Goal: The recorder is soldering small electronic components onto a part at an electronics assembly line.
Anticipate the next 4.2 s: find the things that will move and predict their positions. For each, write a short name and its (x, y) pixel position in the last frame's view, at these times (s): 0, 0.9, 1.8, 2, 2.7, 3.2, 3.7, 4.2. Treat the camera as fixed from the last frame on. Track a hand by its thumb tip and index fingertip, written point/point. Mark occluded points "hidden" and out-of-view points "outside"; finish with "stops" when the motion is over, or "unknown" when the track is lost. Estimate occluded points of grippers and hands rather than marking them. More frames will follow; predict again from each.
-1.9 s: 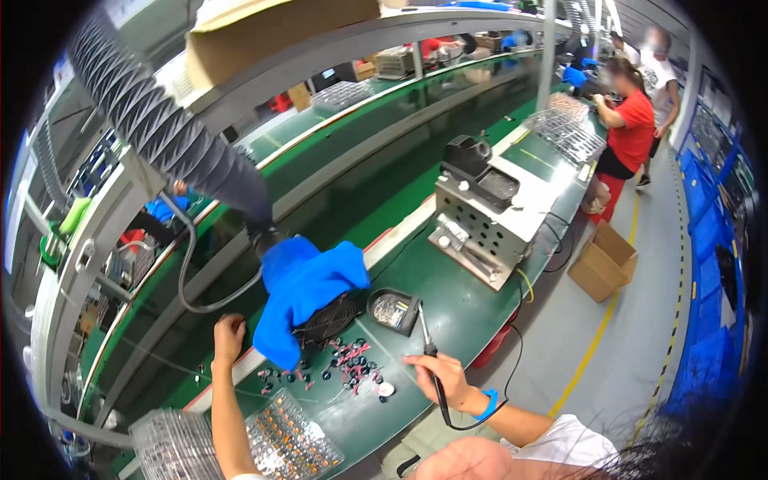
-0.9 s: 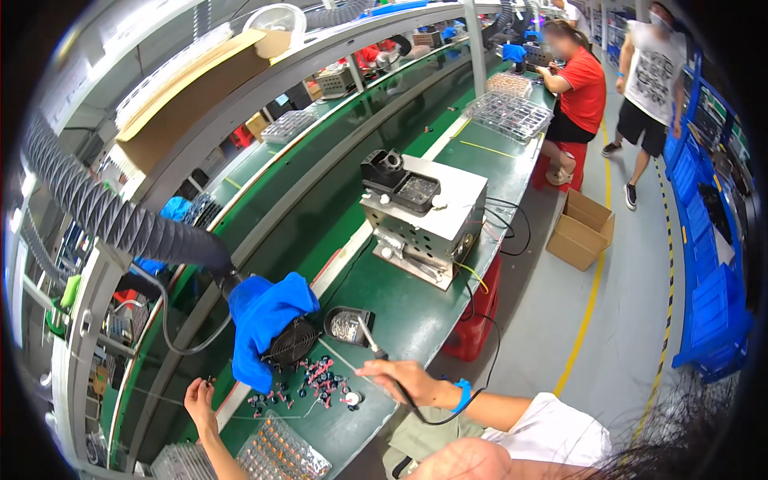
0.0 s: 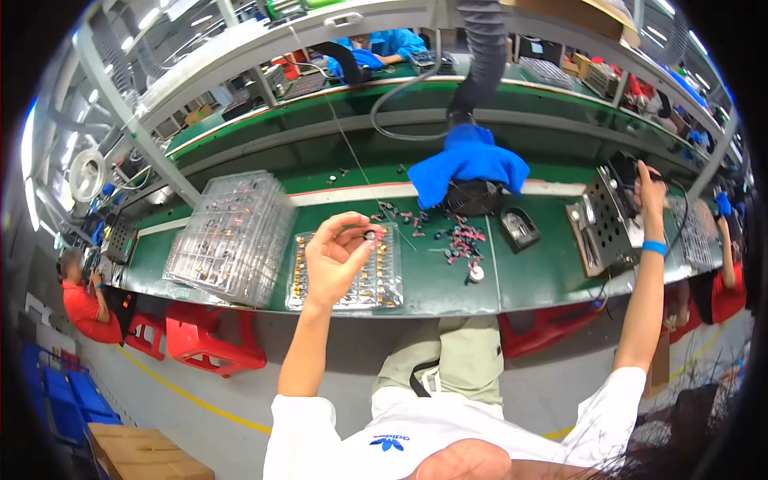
soldering iron with black handle: (643, 175) (626, 174) stops
small black earbud assembly with red wires: (370, 236) (184, 231) hidden hidden hidden hidden hidden hidden
small black wired earbud part: hidden hidden hidden hidden hidden (662, 184) (662, 184) (647, 187)
left hand: (369, 246)/(358, 217) (184, 235)/(180, 229) (426, 309)/(436, 297) (487, 344)/(498, 340) (579, 334)/(582, 334) (619, 368)/(620, 368) (689, 224)/(686, 219) (640, 196)/(640, 188)
right hand: (641, 160)/(639, 174) (480, 361)/(477, 350) (544, 336)/(553, 331) (475, 317)/(474, 317) (453, 311)/(448, 314) (485, 382)/(478, 378) (622, 393)/(617, 395) (617, 443)/(613, 446)

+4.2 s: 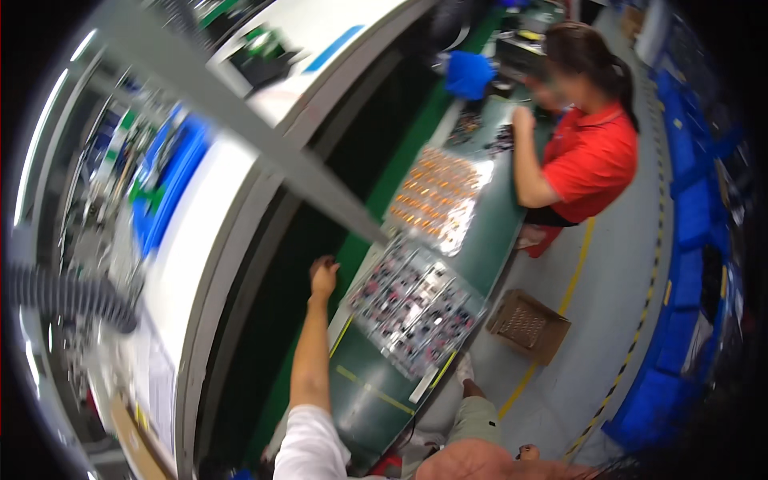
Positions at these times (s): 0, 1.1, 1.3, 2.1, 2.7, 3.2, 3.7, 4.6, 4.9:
small black wired earbud part: (330, 262) (332, 251) (332, 249) (304, 347) outside outside outside outside hidden
left hand: (339, 268)/(331, 257) (343, 256)/(339, 252) (343, 254)/(336, 248) (296, 334)/(302, 336) outside outside outside outside outside
right hand: (520, 447)/(519, 449) (503, 145)/(503, 144) (504, 175)/(505, 175) (535, 415)/(534, 419) (499, 419)/(499, 421) (461, 439)/(464, 439) (455, 417)/(460, 417) (386, 464)/(392, 463) (398, 476)/(403, 474)

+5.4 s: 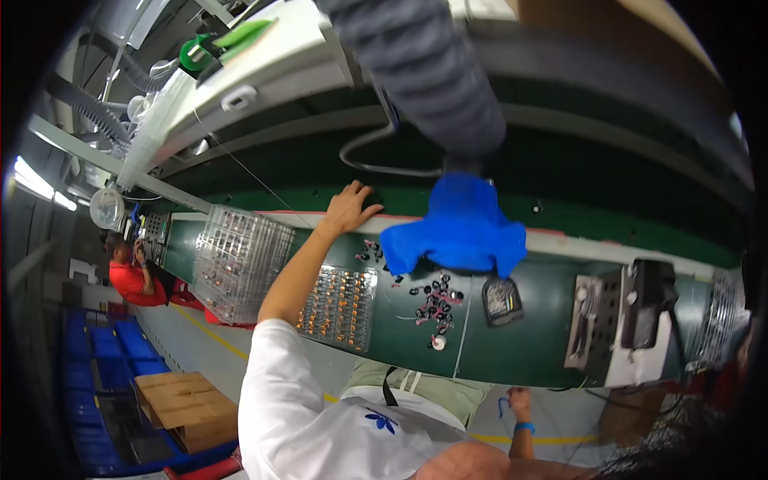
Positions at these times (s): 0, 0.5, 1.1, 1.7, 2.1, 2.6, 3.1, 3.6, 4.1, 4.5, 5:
soldering iron with black handle: (664, 288) (664, 288) (664, 288) hidden hidden hidden (679, 294) (553, 380) (505, 347) (487, 343) (467, 339)
small black round earbud shell: hidden (391, 188) (383, 301) (388, 311) (391, 317) (395, 326) (395, 326) (395, 326) (395, 326) (395, 326) hidden
left hand: (376, 206)/(368, 193) (390, 188)/(389, 182) (373, 298)/(372, 289) (418, 319)/(428, 305) (402, 303)/(413, 299) (408, 314)/(416, 303) (371, 404)/(380, 404) (339, 215)/(341, 202) (363, 183)/(371, 175) (361, 181)/(363, 176) (407, 341)/(412, 337)
right hand: (513, 385)/(508, 391) (508, 394)/(507, 388) (475, 376)/(474, 368) (456, 323)/(454, 315) (461, 322)/(457, 315) (505, 397)/(502, 384) (696, 293)/(697, 272) (555, 390)/(566, 369) (499, 340)/(510, 333) (471, 347)/(473, 341) (444, 347)/(448, 341)

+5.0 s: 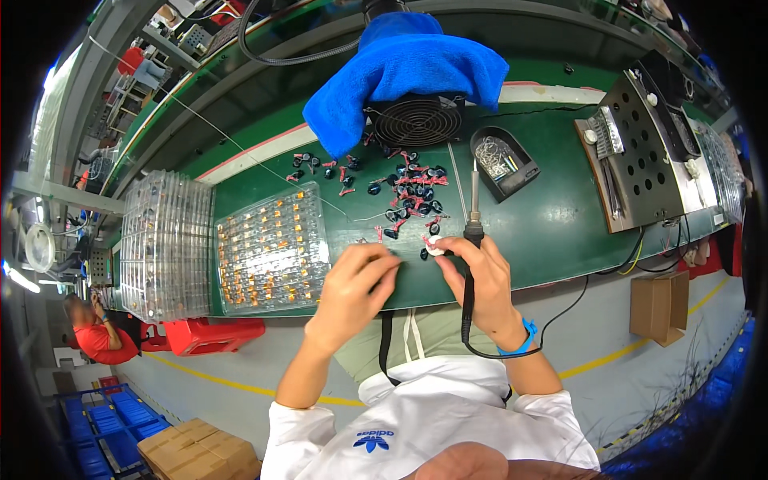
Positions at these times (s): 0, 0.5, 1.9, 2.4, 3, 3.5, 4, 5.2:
soldering iron with black handle: (473, 240) (479, 245) (508, 287) (506, 281) (495, 284) (505, 283) (495, 292) (494, 292)
small orange flex circuit: hidden hidden (428, 234) (409, 259) (388, 244) (411, 221) (423, 231) (430, 243)
left hand: (388, 271)/(393, 259) (423, 256)/(427, 239) (416, 242)/(424, 233) (401, 270)/(405, 260) (381, 251)/(382, 241) (402, 231)/(404, 217) (413, 238)/(417, 225) (422, 248)/(426, 238)
right hand: (445, 263)/(448, 242) (453, 264)/(449, 251) (502, 283)/(511, 262) (491, 298)/(510, 264) (470, 302)/(491, 262) (483, 305)/(500, 263) (479, 303)/(494, 275) (477, 298)/(492, 279)

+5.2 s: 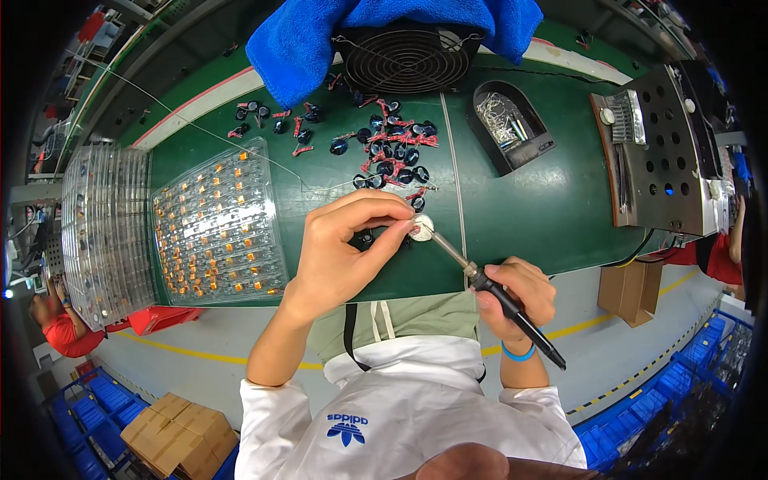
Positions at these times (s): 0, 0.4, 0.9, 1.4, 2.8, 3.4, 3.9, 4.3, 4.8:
soldering iron with black handle: (486, 283) (489, 284) (484, 285) (487, 284) (530, 203) (510, 226) (513, 231) (500, 240) (475, 239)
small black round earbud shell: hidden hidden hidden hidden hidden (185, 85) (181, 101) (323, 227) (323, 227)
button cell with red wires: (416, 229) (416, 229) (416, 229) (416, 229) (73, 288) hidden hidden hidden hidden
small orange flex circuit: (410, 221) (405, 221) (404, 223) (405, 222) (70, 286) hidden hidden hidden hidden
left hand: (400, 226)/(406, 214) (403, 229)/(407, 193) (402, 230)/(407, 193) (401, 231)/(410, 193) (74, 291)/(68, 286) (179, 96)/(181, 95) (176, 105)/(172, 100) (396, 239)/(397, 237) (416, 276)/(420, 263)
right hand: (466, 291)/(486, 270) (475, 291)/(490, 268) (465, 291)/(484, 269) (465, 293)/(484, 268) (515, 214)/(527, 183) (490, 227)/(509, 200) (491, 234)/(513, 201) (463, 247)/(472, 246) (448, 248)/(444, 250)

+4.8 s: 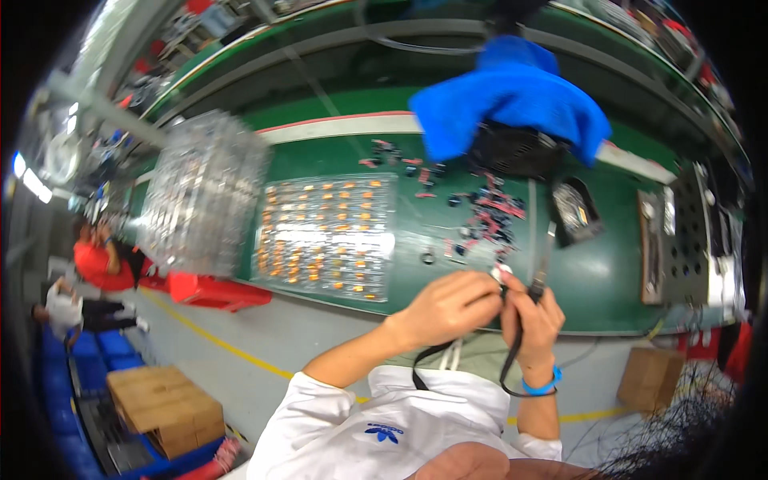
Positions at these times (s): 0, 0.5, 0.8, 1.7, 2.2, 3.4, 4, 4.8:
soldering iron with black handle: (535, 292) (545, 290) (546, 288) (550, 329) (530, 333) (531, 335) stops
small orange flex circuit: hidden hidden (288, 184) (492, 257) (492, 267) stops
left hand: (486, 313)/(494, 301) (278, 191)/(280, 178) (281, 188)/(285, 174) (487, 264)/(499, 250) (489, 271)/(501, 252) (489, 275)/(503, 256) stops
right hand: (513, 296)/(512, 295) (515, 292)/(525, 282) (514, 292)/(525, 281) (542, 351)/(553, 311) (523, 331)/(533, 320) (526, 332)/(534, 322) (525, 332)/(533, 322) (528, 334)/(540, 321)

